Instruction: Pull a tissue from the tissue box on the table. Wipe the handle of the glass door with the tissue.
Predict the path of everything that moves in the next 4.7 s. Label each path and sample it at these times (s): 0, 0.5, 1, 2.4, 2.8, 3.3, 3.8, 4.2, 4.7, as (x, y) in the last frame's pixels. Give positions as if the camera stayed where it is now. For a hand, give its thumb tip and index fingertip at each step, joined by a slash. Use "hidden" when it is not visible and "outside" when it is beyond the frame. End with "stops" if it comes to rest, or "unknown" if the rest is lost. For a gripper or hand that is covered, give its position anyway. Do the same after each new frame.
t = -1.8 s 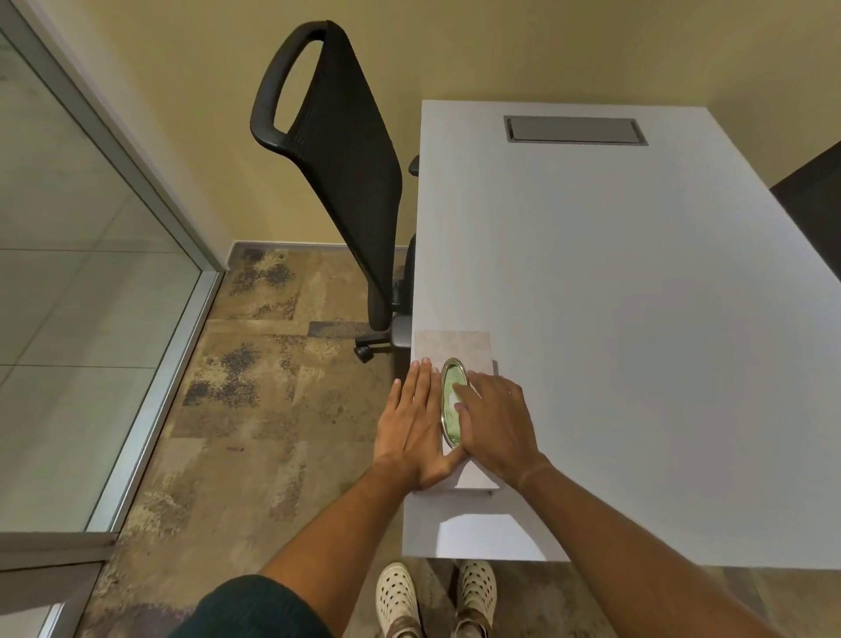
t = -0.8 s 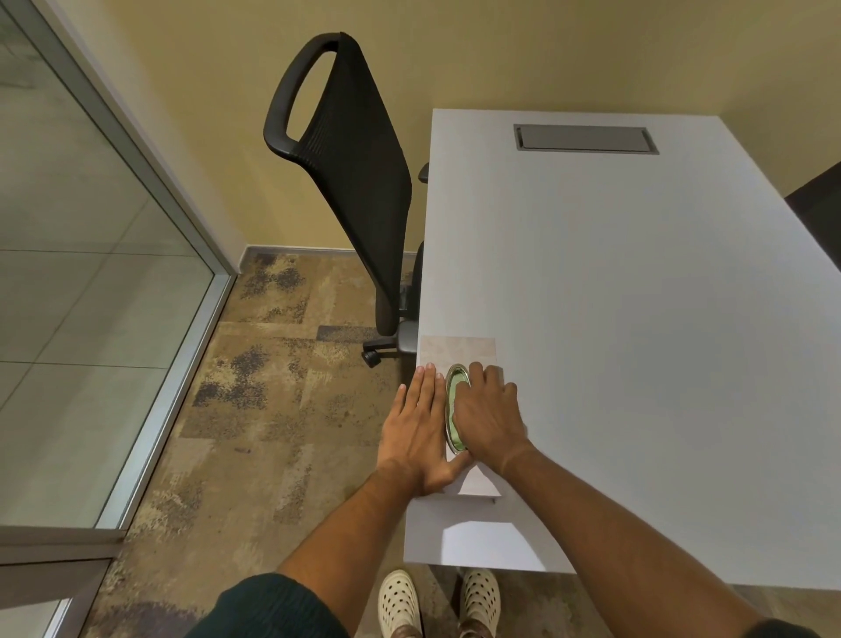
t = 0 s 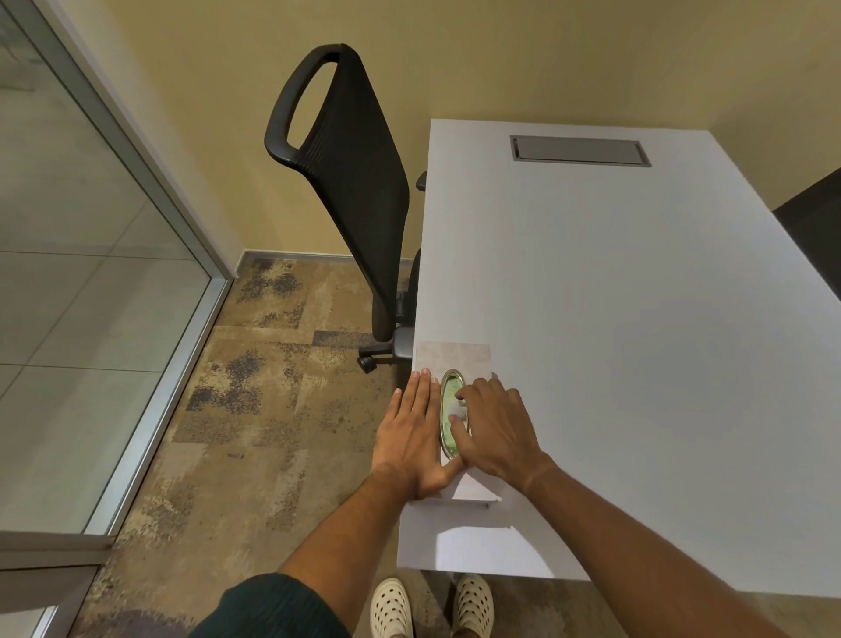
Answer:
white tissue: (459, 409) (462, 401) (462, 372) (296, 380) (32, 473) outside outside outside hidden
left hand: (476, 448)/(435, 376) (476, 450)/(437, 378) (477, 452)/(438, 378) (335, 446)/(245, 384) (127, 525)/outside outside unknown
right hand: (448, 411)/(459, 391) (456, 396)/(462, 389) (500, 348)/(496, 355) (317, 388)/(297, 352) (147, 430)/(27, 433) outside outside outside unknown

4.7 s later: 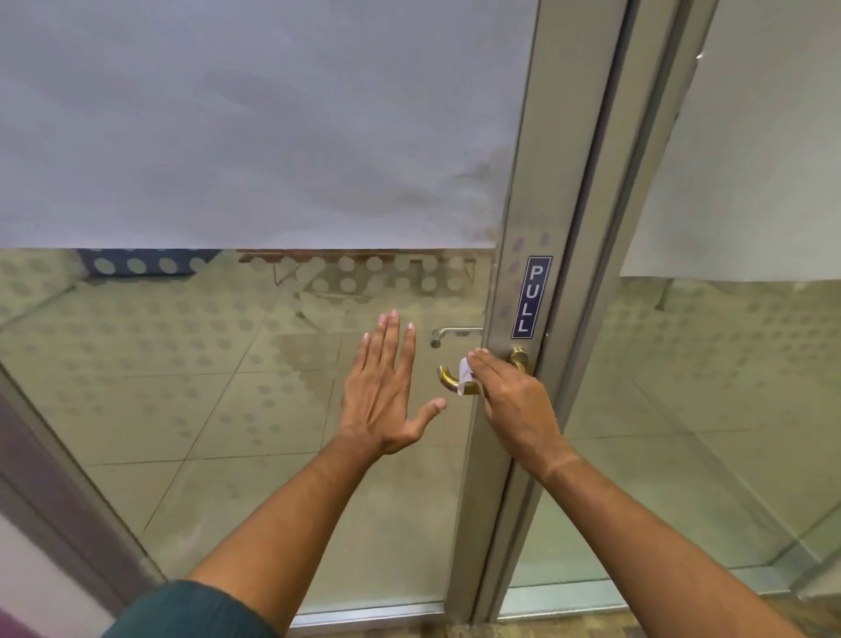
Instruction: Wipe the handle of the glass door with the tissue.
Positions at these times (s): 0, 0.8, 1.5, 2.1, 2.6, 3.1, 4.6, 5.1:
white tissue: (465, 374) (427, 365) (430, 383) (456, 388) (509, 383) (517, 376) (515, 389) (462, 404)
left hand: (444, 392)/(406, 322) (419, 333)/(410, 284) (428, 328)/(416, 278) (434, 323)/(418, 274) stops
right hand: (492, 396)/(476, 359) (438, 372)/(433, 356) (441, 400)/(441, 369) (458, 408)/(447, 376) (522, 408)/(498, 380) (521, 383)/(516, 365) (518, 376)/(523, 373) (463, 408)/(464, 392)

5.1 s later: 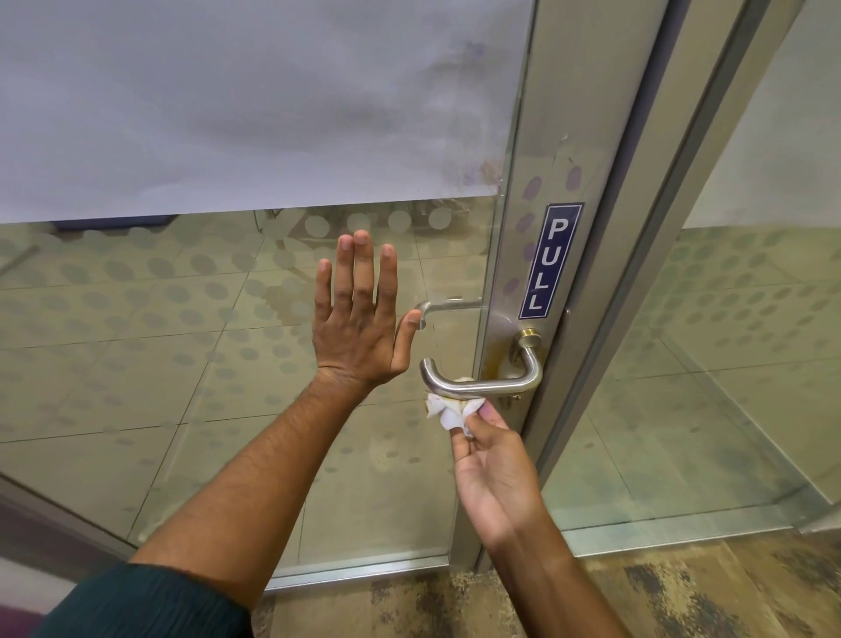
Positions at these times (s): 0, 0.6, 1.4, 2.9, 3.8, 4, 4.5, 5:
white tissue: (455, 410) (424, 380) (542, 341) (518, 342) (548, 345) (547, 348) (548, 366) (547, 380)
left hand: (414, 303)/(381, 240) (414, 301)/(381, 239) (431, 289)/(392, 220) (433, 288)/(397, 222) stops
right hand: (456, 416)/(457, 393) (426, 402)/(431, 366) (547, 357)/(541, 329) (528, 354)/(518, 341) (529, 377)/(549, 340) (527, 388)/(551, 344) (517, 422)/(535, 355) (525, 405)/(536, 369)

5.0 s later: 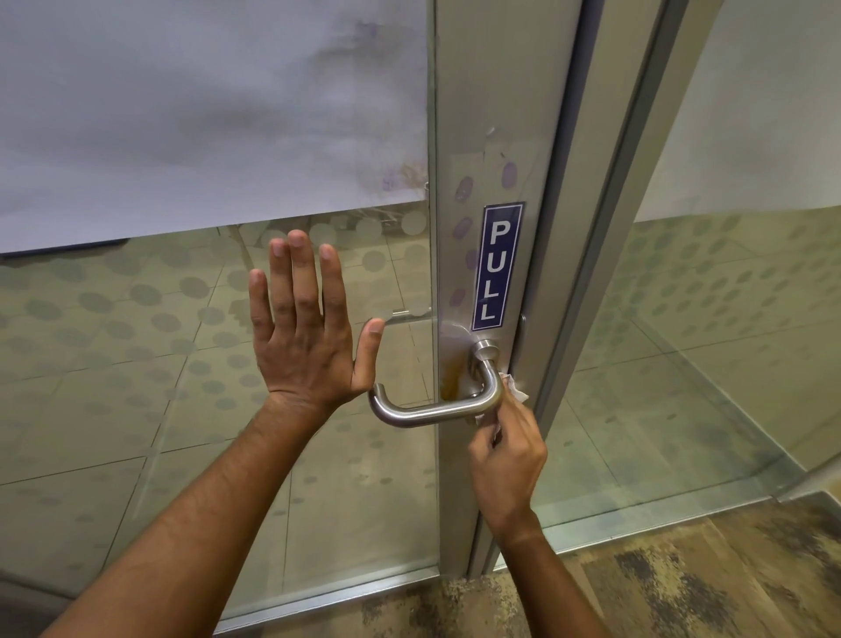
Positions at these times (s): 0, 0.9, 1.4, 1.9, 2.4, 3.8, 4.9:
white tissue: (510, 391) (508, 401) (446, 386) (447, 381) (448, 365) (447, 371) (457, 383)
right hand: (490, 419)/(497, 380) (473, 430)/(477, 381) (450, 405)/(454, 385) (406, 425)/(447, 372) (407, 422)/(445, 354) (417, 423)/(447, 365) (465, 383)/(475, 376)

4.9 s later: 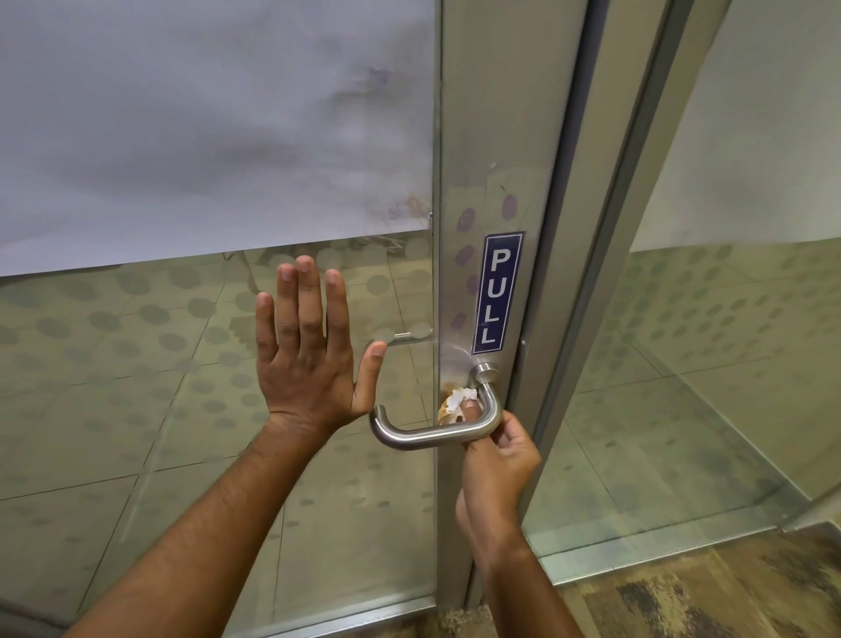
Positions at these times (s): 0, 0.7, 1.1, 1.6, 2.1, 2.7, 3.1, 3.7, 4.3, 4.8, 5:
white tissue: (457, 405) (508, 389) (505, 397) (506, 421) (505, 380) (508, 382) (450, 416) (450, 384) (446, 407) (457, 410) (499, 405)
right hand: (465, 406)/(475, 399) (495, 381)/(498, 364) (504, 392)/(506, 386) (504, 417)/(515, 408) (498, 417)/(513, 378) (482, 456)/(505, 388) (436, 479)/(431, 441) (438, 443)/(451, 383) (460, 429)/(454, 415) (452, 447)/(448, 426) (471, 441)/(480, 409)

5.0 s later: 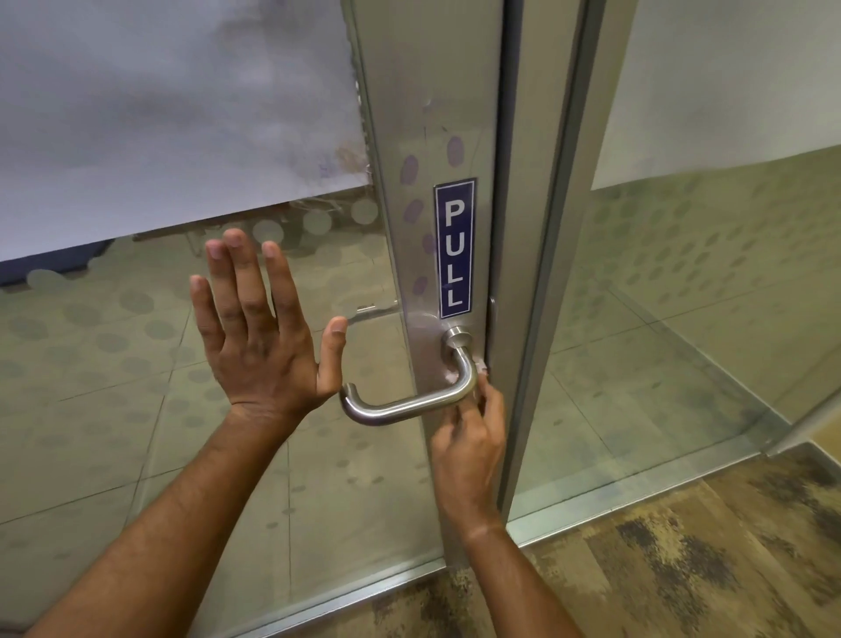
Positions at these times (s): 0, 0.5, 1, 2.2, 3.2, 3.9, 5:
white tissue: (477, 368) (459, 419) (478, 358) (426, 398) (421, 369) (441, 379) (490, 358)
right hand: (452, 408)/(457, 375) (456, 423)/(454, 411) (465, 391)/(471, 362) (403, 463)/(421, 401) (411, 437)/(419, 373) (457, 412)/(446, 398) (490, 367)/(487, 348)

